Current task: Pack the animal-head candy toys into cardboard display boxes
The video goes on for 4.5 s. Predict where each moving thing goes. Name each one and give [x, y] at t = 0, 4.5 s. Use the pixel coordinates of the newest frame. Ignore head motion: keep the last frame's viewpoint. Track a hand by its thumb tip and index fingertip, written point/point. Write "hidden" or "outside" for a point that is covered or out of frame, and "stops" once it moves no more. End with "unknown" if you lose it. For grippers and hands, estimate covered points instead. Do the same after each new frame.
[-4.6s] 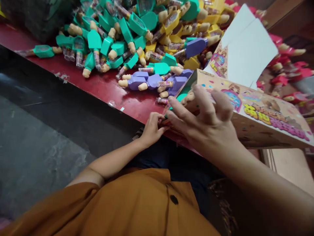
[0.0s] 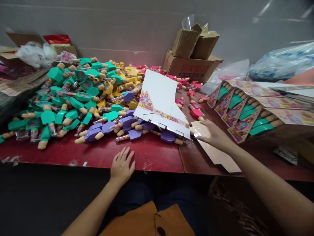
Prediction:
fold-up display box with white interior: [159, 102] [170, 221]
left hand: [132, 160]/[133, 152] [80, 204]/[104, 216]

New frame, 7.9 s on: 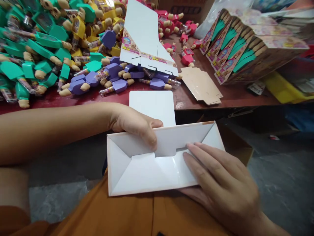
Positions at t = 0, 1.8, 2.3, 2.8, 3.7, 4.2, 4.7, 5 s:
fold-up display box with white interior: [162, 156] [173, 58] [139, 77] [148, 32] stops
brown cardboard insert: [201, 85] [201, 85] [201, 85] [201, 85] [281, 74] [187, 79] [243, 72] [229, 65]
left hand: [159, 153]/[164, 143] [109, 75]/[90, 49] [110, 79]/[102, 77] [144, 92]/[139, 67] [171, 110]/[171, 92] [173, 87]/[166, 84] [179, 90]/[156, 80] [156, 77]/[146, 79]
right hand: [181, 174]/[183, 158] [201, 79]/[180, 78] [183, 76]/[173, 77] [191, 67]/[186, 65] [205, 101]/[202, 95] [207, 89]/[230, 71] [218, 89]/[208, 81] [199, 89]/[202, 83]

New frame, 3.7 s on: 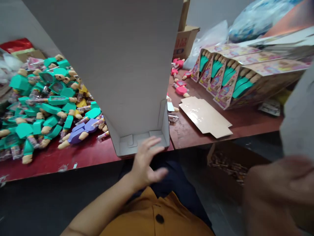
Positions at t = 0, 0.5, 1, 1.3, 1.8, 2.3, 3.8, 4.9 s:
fold-up display box with white interior: [135, 92] [135, 92] [135, 92] [135, 92] [135, 92] [135, 92] [141, 100] [142, 110]
brown cardboard insert: [300, 121] [183, 130] [264, 134] [234, 123] [151, 96] [146, 151] [138, 140] [140, 145]
left hand: [167, 172]/[164, 146] [163, 149]/[157, 138] [170, 157]/[147, 135] [141, 142]/[135, 137] [107, 113]/[111, 96] [121, 170]/[123, 155] [131, 150]/[116, 141] [124, 152]/[117, 142]
right hand: [210, 151]/[204, 140] [206, 146]/[228, 125] [218, 162]/[205, 133] [196, 149]/[199, 136] [195, 92]/[178, 81] [172, 145]/[160, 131] [142, 129]/[141, 129] [140, 138]/[135, 136]

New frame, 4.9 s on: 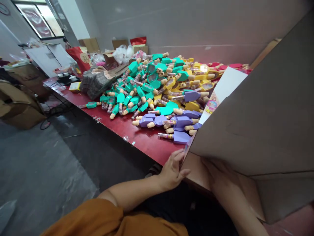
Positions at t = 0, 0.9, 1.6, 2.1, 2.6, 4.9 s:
fold-up display box with white interior: [250, 144] [240, 141] [271, 137] [267, 142] [268, 135] [255, 139]
brown cardboard insert: [206, 176] [197, 171] [219, 180] stops
green animal-head candy toy: hidden [111, 93] [276, 179] [209, 147] [209, 145] [204, 145]
green animal-head candy toy: [139, 100] [139, 100] [139, 100] [139, 100] [139, 100] [214, 166]
left hand: [187, 169]/[186, 154] [119, 100]/[119, 100] [205, 206]/[207, 183] [198, 192]/[206, 185] [199, 191]/[206, 184] [172, 154]/[173, 157]
right hand: [211, 169]/[201, 160] [209, 168]/[204, 163] [267, 182]/[287, 175] [201, 148]/[205, 144] [198, 147]/[203, 145] [211, 168]/[215, 172]

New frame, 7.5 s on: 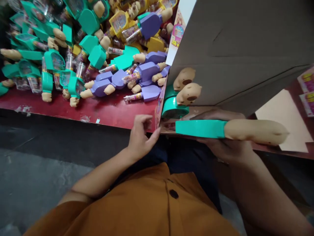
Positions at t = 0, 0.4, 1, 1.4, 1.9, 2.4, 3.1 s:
fold-up display box with white interior: [228, 66] [228, 66] outside stops
green animal-head candy toy: hidden [190, 128] [178, 125] [165, 116] stops
pair of red animal-head candy toys: hidden hidden hidden hidden [280, 44] outside [267, 108]
left hand: [158, 126]/[154, 117] [160, 132]/[158, 125] [183, 122]/[190, 113] [157, 123]/[147, 101] unknown

